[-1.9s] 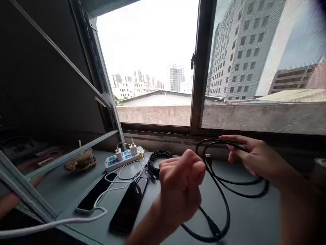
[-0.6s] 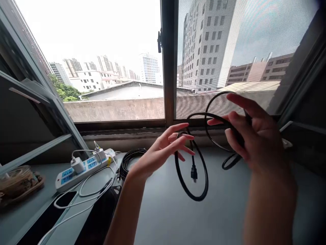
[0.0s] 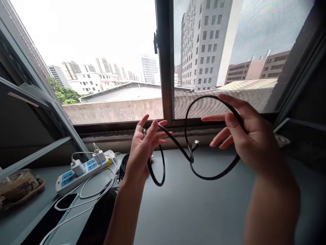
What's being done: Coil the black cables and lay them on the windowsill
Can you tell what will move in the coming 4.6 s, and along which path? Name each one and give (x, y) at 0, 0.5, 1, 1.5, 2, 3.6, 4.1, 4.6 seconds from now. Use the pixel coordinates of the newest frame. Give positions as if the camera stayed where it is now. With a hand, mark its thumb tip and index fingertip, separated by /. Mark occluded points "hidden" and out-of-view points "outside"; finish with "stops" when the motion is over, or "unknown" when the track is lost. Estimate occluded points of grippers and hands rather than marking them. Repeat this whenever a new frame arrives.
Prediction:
black HDMI cable: (191, 146) (196, 133) (176, 153) (173, 164) (193, 145) (201, 133) (170, 145) (171, 152)
left hand: (159, 121)/(149, 115) (137, 119)/(134, 107) (151, 122)/(156, 109) (168, 122)/(161, 112) (177, 144)/(153, 104) unknown
right hand: (225, 114)/(221, 94) (240, 109)/(222, 104) (173, 149)/(170, 149) (171, 168)/(162, 140) (201, 136)/(190, 109) (218, 137)/(236, 164) (172, 139)/(175, 115) (176, 133)/(168, 128)

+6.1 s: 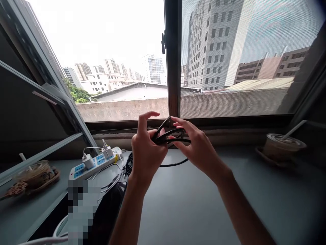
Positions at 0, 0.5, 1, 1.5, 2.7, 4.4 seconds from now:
black HDMI cable: (171, 142) (168, 139) (175, 138) (164, 132) (166, 127) (179, 164)
left hand: (168, 134)/(161, 117) (166, 133)/(148, 109) (164, 123)/(148, 102) unknown
right hand: (173, 137)/(173, 117) (184, 128)/(181, 137) (185, 129)/(177, 138) (181, 136)/(187, 112) (171, 138)/(175, 132) unknown

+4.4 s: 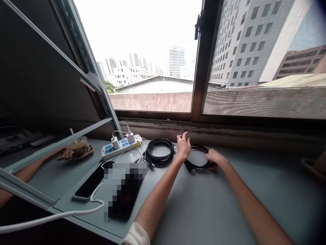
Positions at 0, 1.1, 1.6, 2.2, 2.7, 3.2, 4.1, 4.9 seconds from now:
black HDMI cable: (160, 150) (160, 150) (160, 150) (160, 150) (160, 150) (160, 150) (159, 148) (161, 143)
left hand: (189, 139)/(187, 132) (196, 151)/(188, 142) (195, 149)/(189, 141) (201, 166)/(194, 146) (202, 168)/(189, 144) (183, 147)/(184, 142) (174, 148)/(170, 147) (161, 133)/(161, 136)

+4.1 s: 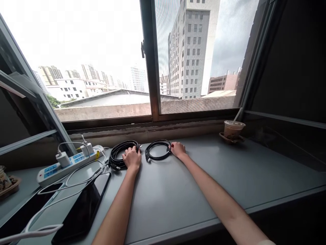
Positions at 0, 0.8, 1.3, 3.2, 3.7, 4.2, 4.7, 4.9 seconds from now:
black HDMI cable: (124, 152) (124, 144) (136, 118) (161, 121) (155, 116) (157, 125) (179, 125) (193, 124)
left hand: (139, 148)/(137, 149) (123, 133)/(123, 138) (127, 103)/(135, 110) (72, 93)/(82, 118) (90, 83)/(109, 120) (162, 101)/(151, 129) (164, 101)/(159, 121) (160, 104)/(148, 95)

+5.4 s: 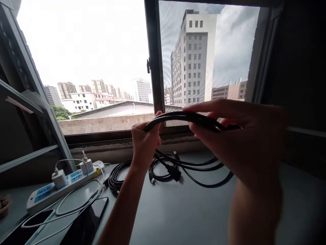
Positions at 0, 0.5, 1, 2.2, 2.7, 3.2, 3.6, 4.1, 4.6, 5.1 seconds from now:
black HDMI cable: (191, 144) (167, 126) (179, 133) (157, 125) (165, 125) (157, 133) (152, 131) (153, 133) (146, 134) (159, 134)
left hand: (164, 116)/(158, 140) (150, 114)/(140, 136) (181, 137)/(183, 146) (137, 114)/(141, 117) (156, 115)/(152, 120) (134, 103)/(135, 135) (118, 104)/(122, 137) (129, 108)/(123, 138) (133, 108)/(123, 136) (156, 132)/(147, 135)
right hand: (188, 117)/(184, 113) (177, 111)/(197, 129) (175, 110)/(174, 122) (160, 117)/(168, 91) (172, 109)/(172, 97) (160, 114)/(162, 107) (158, 124)/(161, 129) (157, 121)/(158, 137) (163, 125)/(157, 107) (169, 121)/(167, 113)

